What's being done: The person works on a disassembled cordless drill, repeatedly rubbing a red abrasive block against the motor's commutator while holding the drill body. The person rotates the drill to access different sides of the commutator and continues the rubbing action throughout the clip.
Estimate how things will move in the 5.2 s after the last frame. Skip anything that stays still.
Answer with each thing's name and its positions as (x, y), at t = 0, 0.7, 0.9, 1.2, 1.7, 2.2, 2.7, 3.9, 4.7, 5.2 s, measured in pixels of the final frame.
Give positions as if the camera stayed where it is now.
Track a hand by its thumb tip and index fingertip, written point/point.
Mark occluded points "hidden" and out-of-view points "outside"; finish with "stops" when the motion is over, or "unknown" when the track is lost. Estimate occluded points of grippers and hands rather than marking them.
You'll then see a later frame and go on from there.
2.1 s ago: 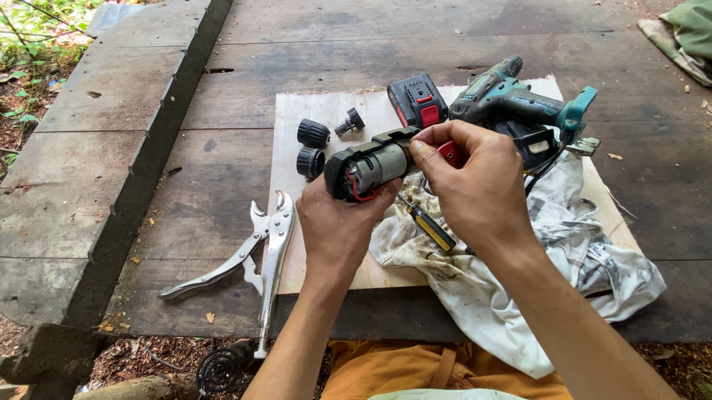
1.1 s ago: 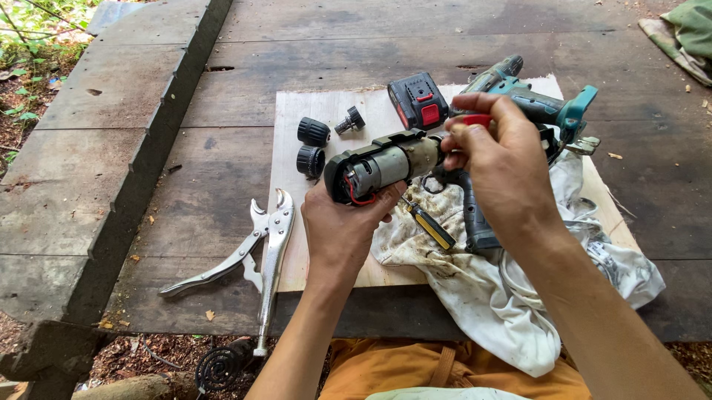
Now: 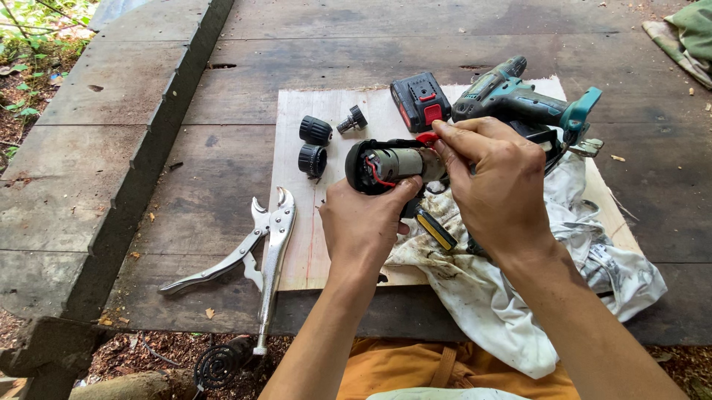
opened black drill body with exposed motor: (393, 166) (394, 163) (396, 162) (396, 163) (399, 168) (395, 178) (396, 181) (401, 179) stops
small red plastic piece: (428, 138) (422, 143) (422, 144) (422, 144) (428, 146) (415, 153) (432, 158) (461, 122) (432, 156) (430, 157)
left hand: (417, 177)/(405, 178) (418, 178)/(405, 181) (417, 179)/(406, 185) (416, 179)/(405, 185) (424, 184)/(416, 186) (415, 184)/(416, 193) (415, 190)/(413, 194) (420, 195)/(410, 204) (425, 196)/(413, 201) (426, 196)/(414, 199)
right hand: (439, 142)/(436, 117) (435, 152)/(428, 131) (434, 153)/(429, 134) (437, 156)/(431, 134) (447, 155)/(436, 134) (435, 160)/(421, 139) (426, 171)/(432, 153) (473, 128)/(470, 128) (441, 165)/(430, 147) (443, 163)/(436, 137)

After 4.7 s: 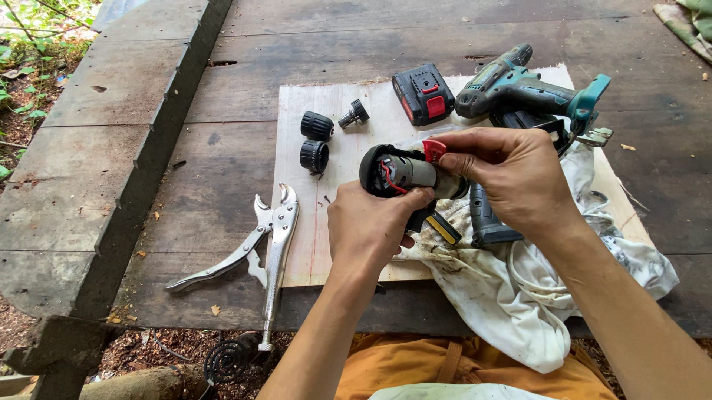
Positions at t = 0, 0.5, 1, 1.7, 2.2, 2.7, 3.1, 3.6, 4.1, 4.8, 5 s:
small red plastic piece: (434, 150) (432, 151) (434, 149) (431, 157) (429, 157) (417, 164) (425, 165) (435, 162) (442, 163) (450, 162) (450, 161)
left hand: (427, 191)/(415, 197) (429, 191)/(417, 195) (434, 190)/(419, 196) (432, 193)/(417, 200) (429, 192)/(414, 200) (426, 198)/(415, 205) (429, 206)/(420, 202) (435, 203)/(419, 183) (434, 204)/(419, 176) (435, 196)/(417, 155) (437, 195)/(417, 149)
right hand: (443, 159)/(432, 141) (445, 157)/(438, 131) (449, 156)/(446, 131) (446, 178)/(444, 157) (445, 179)/(444, 159) (437, 178)/(432, 160) (441, 174)/(439, 159) (447, 161)/(448, 151) (466, 168)/(456, 173) (472, 171)/(462, 175) (472, 164)/(461, 179)

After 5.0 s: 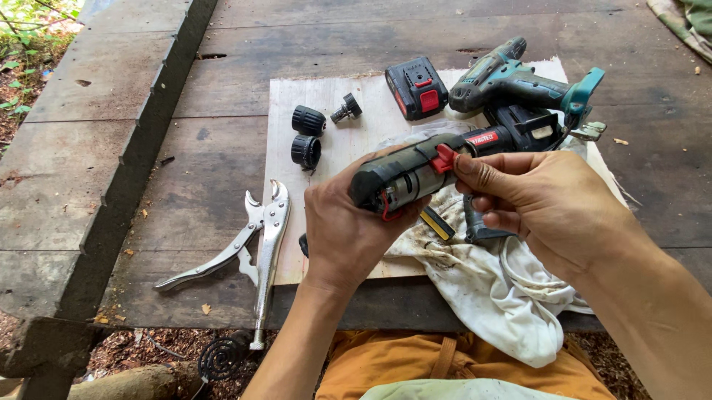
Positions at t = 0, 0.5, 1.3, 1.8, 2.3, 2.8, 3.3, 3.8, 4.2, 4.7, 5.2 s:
opened black drill body with exposed motor: (405, 174) (401, 166) (400, 163) (396, 152) (383, 156) (393, 160) (389, 164) (388, 161) (386, 163) stops
small red plastic piece: (444, 159) (437, 148) (432, 144) (418, 125) (424, 126) (430, 134) (425, 138) stops
left hand: (431, 193)/(410, 146) (424, 184)/(399, 137) (423, 180)/(398, 135) (421, 172)/(413, 153) (415, 172)/(406, 158) (424, 174)/(403, 149) (419, 182)/(400, 160) (419, 176)/(403, 157) (416, 172)/(409, 166) (420, 176)/(412, 175) (421, 176)/(415, 177)
right hand: (467, 161)/(455, 177) (458, 152)/(439, 162) (452, 151)/(448, 174) (427, 134)/(427, 146) (395, 136)/(444, 127) (416, 145)/(440, 135) (416, 150)/(435, 137) (415, 140)/(435, 125) (415, 141)/(435, 127) (415, 147)/(431, 134) (412, 145)/(431, 138)

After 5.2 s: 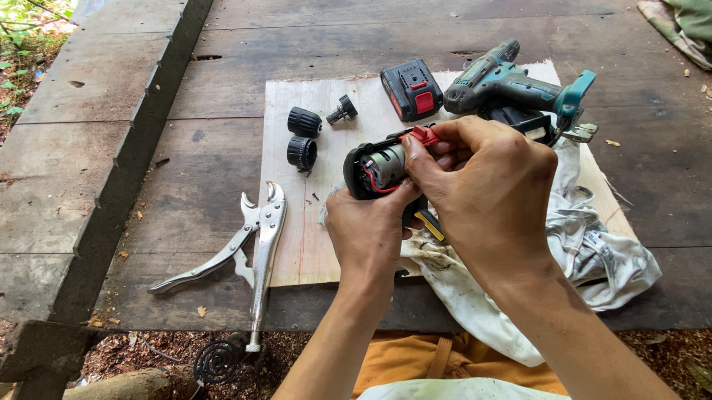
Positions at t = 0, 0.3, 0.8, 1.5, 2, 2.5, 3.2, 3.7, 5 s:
opened black drill body with exposed motor: (385, 166) (389, 159) (387, 161) (398, 154) (400, 153) (400, 157) (404, 151) (402, 147) (393, 156)
small red plastic piece: (422, 137) (430, 126) (426, 130) (447, 117) (450, 114) (439, 131) (461, 113) (446, 130) (498, 152)
left hand: (418, 174)/(411, 175) (424, 170)/(412, 167) (419, 174)/(407, 166) (428, 169)/(418, 170) (423, 164)/(423, 173) (432, 171)/(419, 167) (432, 167)/(413, 156) (423, 162)/(386, 124) (414, 176)/(402, 165)
right hand: (408, 143)/(428, 136) (418, 129)/(438, 122) (412, 136)/(432, 124) (435, 112)/(450, 114) (453, 113)/(460, 117) (434, 135)/(448, 128) (460, 129)/(460, 128) (444, 148)/(438, 133) (460, 155)/(450, 118)

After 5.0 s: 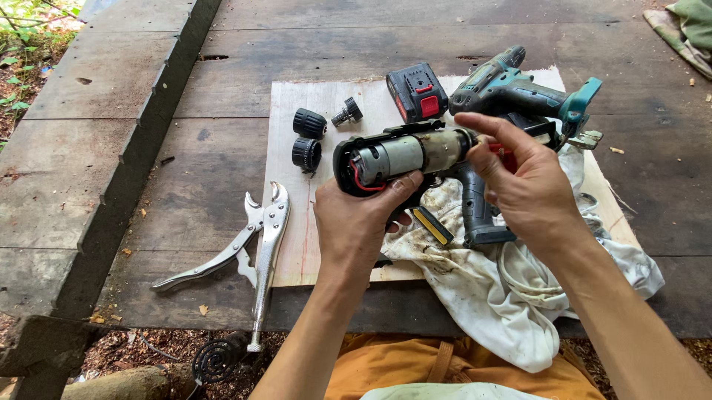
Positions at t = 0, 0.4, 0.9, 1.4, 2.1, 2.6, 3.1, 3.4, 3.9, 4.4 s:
small red plastic piece: (503, 156) (469, 181) (490, 178) (480, 132) (442, 137) (427, 143) (426, 139) (431, 138) (432, 138) (426, 138)
left hand: (419, 178)/(407, 167) (431, 182)/(415, 167) (431, 171)/(407, 148) (421, 167)/(390, 144) (421, 165)/(388, 157) (416, 166)/(385, 152) (419, 166)/(388, 147) stops
right hand: (465, 158)/(455, 122) (492, 136)/(451, 168) (491, 141)/(469, 146) (467, 122)/(460, 113) (447, 145)/(442, 124) (434, 159)/(416, 118) (426, 155)/(433, 140) (432, 152)/(434, 136) (432, 150)/(430, 134) (427, 150)/(428, 132)

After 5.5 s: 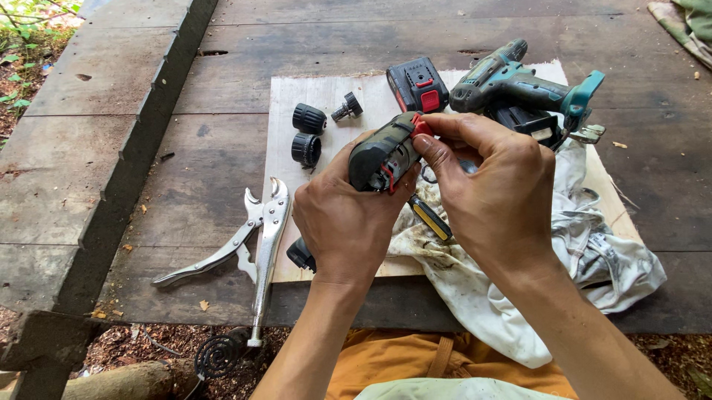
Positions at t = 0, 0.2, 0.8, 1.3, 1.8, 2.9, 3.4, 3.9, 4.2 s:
opened black drill body with exposed motor: (387, 150) (392, 150) (392, 144) (388, 148) (379, 153) (384, 166) (393, 159) (398, 154) (400, 156)
small red plastic piece: (421, 128) (427, 126) (427, 123) (423, 123) (411, 124) (411, 145) (427, 133) (429, 141) (431, 139)
left hand: (417, 162)/(384, 134) (424, 164)/(396, 136) (423, 155)/(393, 130) (418, 159)/(389, 141) (416, 162)/(391, 160) (416, 175)/(401, 178) (429, 170)/(404, 152) (430, 165)/(397, 137) (432, 170)/(402, 151)
right hand: (418, 139)/(422, 118) (424, 134)/(435, 118) (427, 133)/(436, 115) (421, 127)/(428, 114) (408, 130)/(417, 118) (426, 155)/(417, 133) (428, 139)/(434, 129) (443, 132)/(440, 126) (443, 128)/(440, 120)

